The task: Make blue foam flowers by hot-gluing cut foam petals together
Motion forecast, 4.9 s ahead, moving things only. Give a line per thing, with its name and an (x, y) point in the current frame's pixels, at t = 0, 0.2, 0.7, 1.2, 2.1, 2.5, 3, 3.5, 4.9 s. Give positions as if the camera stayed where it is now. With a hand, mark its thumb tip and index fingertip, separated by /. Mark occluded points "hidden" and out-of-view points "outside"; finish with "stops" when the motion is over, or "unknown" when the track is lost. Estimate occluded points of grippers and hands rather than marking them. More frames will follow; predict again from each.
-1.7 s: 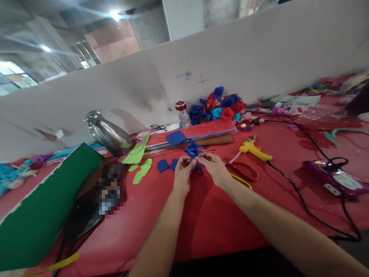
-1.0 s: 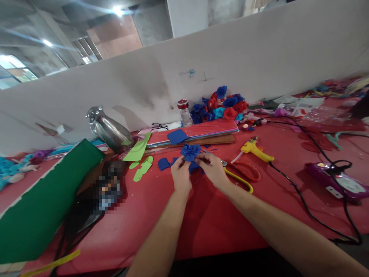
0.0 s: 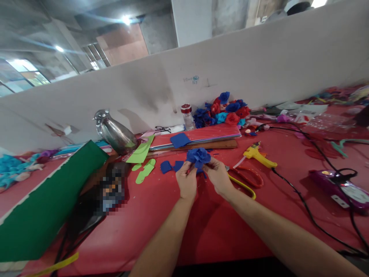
left hand: (199, 165)/(198, 161) (197, 162)/(194, 160) (187, 158)/(191, 162) (190, 159)/(194, 163) (196, 162)/(194, 160) (198, 163)/(193, 159) (198, 161)/(190, 158) (198, 163)/(194, 158) (202, 167)/(203, 166)
right hand: (197, 163)/(196, 162) (197, 163)/(197, 162) (198, 165)/(200, 168) (199, 164)/(198, 163) (200, 165)/(198, 166) (201, 166)/(197, 166) (199, 166)/(196, 166) (199, 164)/(196, 164) (202, 161)/(203, 160)

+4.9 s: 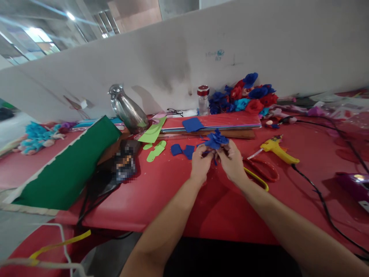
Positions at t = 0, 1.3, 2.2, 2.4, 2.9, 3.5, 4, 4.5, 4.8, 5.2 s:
left hand: (214, 153)/(216, 153) (208, 148)/(203, 140) (216, 149)/(211, 148) (216, 149)/(210, 149) (216, 148)/(211, 151) (214, 149)/(207, 152) (214, 149)/(206, 151) (209, 151)/(207, 151) (210, 153)/(210, 153) (217, 150)/(213, 148)

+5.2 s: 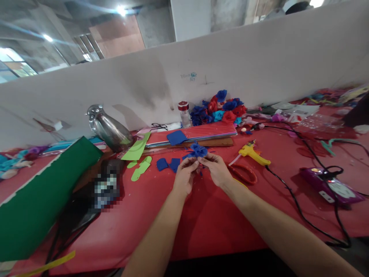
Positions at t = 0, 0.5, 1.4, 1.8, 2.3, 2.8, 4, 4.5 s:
blue foam flower: (198, 151) (198, 159) (201, 159) (198, 158) (200, 152) (202, 188) (206, 189) (202, 185)
left hand: (200, 161)/(196, 160) (197, 162)/(198, 166) (194, 161)/(189, 160) (187, 153)/(189, 156) (201, 164)/(198, 158) (205, 191)/(202, 196) (198, 193)/(207, 187) (204, 188)/(204, 186)
right hand: (197, 160)/(199, 159) (197, 160)/(200, 165) (196, 165)/(198, 163) (195, 164)/(196, 159) (198, 160)/(200, 157) (199, 194)/(201, 187) (218, 177)/(208, 179) (215, 177)/(209, 178)

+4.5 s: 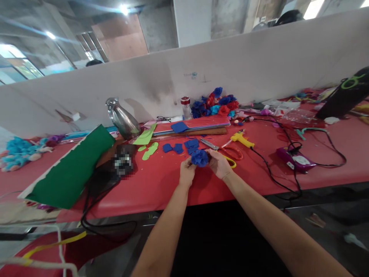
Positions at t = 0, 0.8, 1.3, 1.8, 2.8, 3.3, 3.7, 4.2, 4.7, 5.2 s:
right hand: (209, 150)/(204, 153) (202, 158)/(203, 156) (198, 162)/(199, 161) (199, 161)/(201, 159) (197, 163)/(200, 161) (199, 162)/(200, 159) (197, 163)/(199, 158) (199, 160)/(200, 159) stops

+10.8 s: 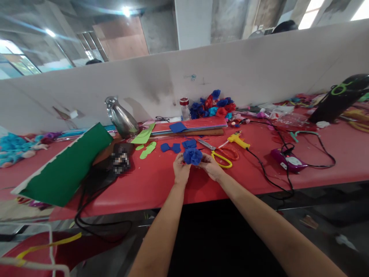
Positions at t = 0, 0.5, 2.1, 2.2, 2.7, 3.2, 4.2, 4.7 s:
blue foam flower: (193, 157) (192, 155) (193, 154) (192, 154) (188, 155) (185, 152) (189, 155) (192, 156)
red and yellow handled scissors: (217, 152) (217, 152) (217, 152) (217, 152) (217, 152) (217, 152) (217, 155) (228, 158)
left hand: (192, 160)/(193, 161) (189, 160)/(192, 160) (189, 158)/(191, 164) (188, 158)/(191, 165) (184, 158)/(189, 162) (187, 156)/(189, 155) (191, 164)/(187, 162) (193, 165)/(189, 162)
right hand: (193, 165)/(195, 158) (195, 162)/(196, 158) (204, 155)/(201, 155) (203, 155)/(201, 156) (208, 160)/(206, 162) (227, 160)/(224, 155) (215, 160)/(215, 156) (216, 167)/(221, 154)

